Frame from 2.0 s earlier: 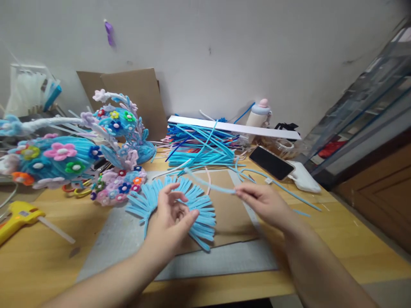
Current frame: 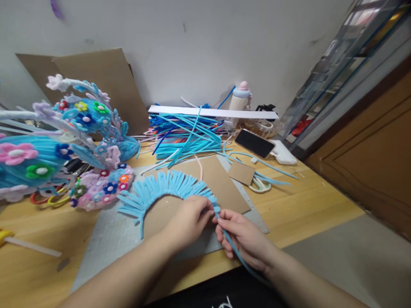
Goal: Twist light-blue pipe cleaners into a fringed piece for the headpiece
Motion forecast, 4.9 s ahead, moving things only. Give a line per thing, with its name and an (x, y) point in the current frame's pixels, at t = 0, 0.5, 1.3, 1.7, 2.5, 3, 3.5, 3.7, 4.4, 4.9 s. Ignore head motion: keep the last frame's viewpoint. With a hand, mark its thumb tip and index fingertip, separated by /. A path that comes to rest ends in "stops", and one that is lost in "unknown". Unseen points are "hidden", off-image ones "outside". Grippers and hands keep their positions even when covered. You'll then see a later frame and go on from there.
light-blue pipe cleaner: (231, 244) (226, 243) (225, 243) (225, 242) (215, 243) (216, 239) (213, 241) (213, 241) (214, 241) (216, 231)
left hand: (211, 212)/(212, 215) (209, 216)/(211, 216) (210, 218)/(212, 222) (213, 225)/(212, 225) (212, 220)/(213, 220) (208, 212)/(209, 214) (199, 194)/(198, 194) (200, 196)/(200, 195) (205, 204)/(208, 203) (206, 212)/(214, 212)
right hand: (218, 218)/(217, 221) (216, 222)/(218, 223) (217, 217)/(217, 215) (211, 219)/(214, 222) (240, 190)/(237, 189) (223, 182)/(224, 182) (211, 196)/(212, 200) (211, 197)/(213, 201) (206, 187)/(204, 192) (226, 166)/(227, 168)

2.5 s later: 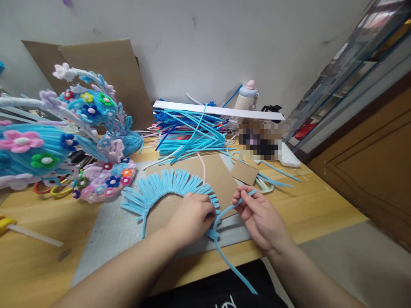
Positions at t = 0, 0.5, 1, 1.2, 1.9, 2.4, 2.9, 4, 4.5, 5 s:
light-blue pipe cleaner: (217, 241) (219, 238) (215, 239) (215, 240) (216, 239) (218, 229) (216, 235) (223, 229) (218, 236) (214, 239)
left hand: (214, 218)/(215, 219) (211, 210)/(211, 212) (202, 192)/(201, 192) (203, 194)/(203, 193) (208, 203)/(211, 201) (208, 210)/(216, 211) (206, 198)/(208, 199) (213, 204)/(211, 210) (206, 193)/(207, 195) (210, 202)/(210, 205)
right hand: (244, 190)/(241, 189) (228, 181)/(228, 181) (214, 194)/(215, 199) (214, 195)/(216, 200) (210, 185)/(207, 190) (231, 165)/(231, 167) (220, 187)/(219, 186) (242, 169)/(238, 172) (218, 189)/(218, 189) (220, 193)/(219, 191)

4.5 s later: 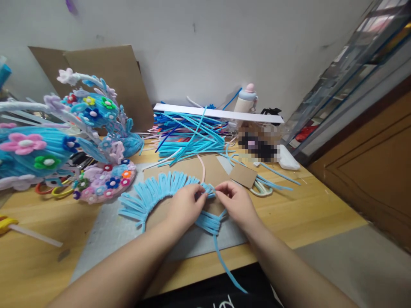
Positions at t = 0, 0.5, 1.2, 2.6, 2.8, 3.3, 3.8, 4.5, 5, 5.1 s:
light-blue fringed pipe-cleaner piece: (168, 187) (167, 188) (167, 188) (160, 242) (162, 232) (163, 223) (160, 220) (159, 224) stops
light-blue pipe cleaner: (216, 238) (212, 241) (207, 247) (229, 211) (229, 211) (228, 214) (221, 216) stops
left hand: (205, 195)/(206, 197) (209, 204)/(209, 207) (210, 202)/(210, 205) (209, 191)/(208, 189) (209, 195)/(204, 186) (198, 190)/(199, 185) (189, 178)/(188, 176) (194, 188)/(193, 188) stops
right hand: (216, 191)/(216, 191) (219, 195)/(218, 193) (209, 193)/(208, 194) (205, 163)/(204, 167) (205, 168)/(204, 168) (204, 174)/(200, 173) (198, 178)/(193, 180) (197, 179)/(194, 180) (198, 185)/(195, 186) (196, 184)/(192, 180)

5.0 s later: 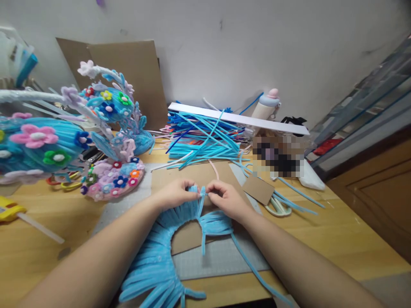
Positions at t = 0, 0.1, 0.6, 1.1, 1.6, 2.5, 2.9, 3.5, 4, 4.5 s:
left hand: (202, 195)/(200, 197) (202, 196)/(200, 197) (202, 195)/(200, 192) (202, 195)/(200, 194) (201, 196)/(200, 195) (201, 198)/(201, 197) (200, 196)/(199, 193) (198, 200)/(200, 194) (194, 199)/(198, 194) (197, 197)/(199, 190)
right hand: (210, 195)/(206, 196) (207, 194)/(204, 189) (206, 189)/(205, 192) (205, 189)/(207, 192) (206, 191)/(208, 194) (201, 193)/(200, 191) (204, 192)/(204, 194) (202, 194)/(203, 194) (204, 198)/(204, 200) (202, 194)/(202, 196)

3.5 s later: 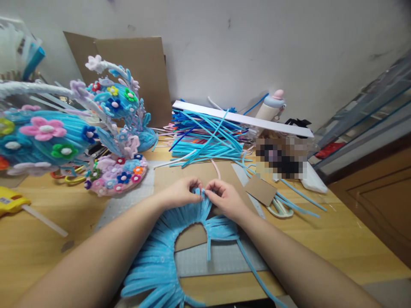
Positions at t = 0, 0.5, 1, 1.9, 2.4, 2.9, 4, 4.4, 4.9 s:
left hand: (201, 199)/(203, 193) (197, 197)/(201, 193) (200, 195)/(203, 188) (204, 190)/(205, 192) (200, 189)/(201, 187) (199, 190)/(197, 187) (201, 202)/(205, 194) stops
right hand: (206, 192)/(206, 193) (207, 197)/(207, 198) (205, 193)/(205, 195) (205, 192)/(203, 190) (206, 192)/(203, 190) (217, 205)/(220, 207) (210, 188)/(211, 189) (204, 197)/(208, 196) (202, 200)/(207, 197)

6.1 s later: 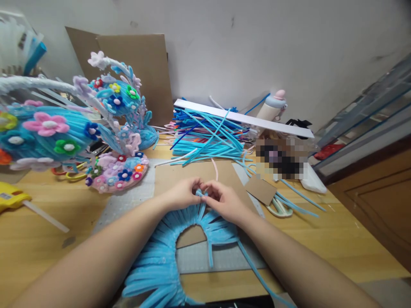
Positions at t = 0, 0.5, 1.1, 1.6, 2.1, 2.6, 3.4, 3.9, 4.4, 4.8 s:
light-blue pipe cleaner: (239, 243) (237, 247) (238, 248) (238, 248) (239, 245) (239, 245) (241, 248) (239, 255) (240, 249) (239, 244)
left hand: (203, 200)/(205, 192) (198, 194)/(201, 189) (198, 193)/(202, 192) (200, 196)/(204, 193) (202, 195)/(201, 191) (200, 193)/(203, 190) (191, 220)/(199, 220) (189, 222)/(198, 222) (190, 219)/(200, 216) (201, 204)/(197, 205)
right hand: (204, 197)/(202, 193) (205, 194)/(207, 198) (203, 197)/(203, 199) (203, 195)/(204, 199) (207, 189)/(208, 193) (207, 188)/(211, 192) (204, 193)/(207, 198) (205, 195)/(209, 198) (207, 190)/(211, 192) (206, 188)/(210, 190)

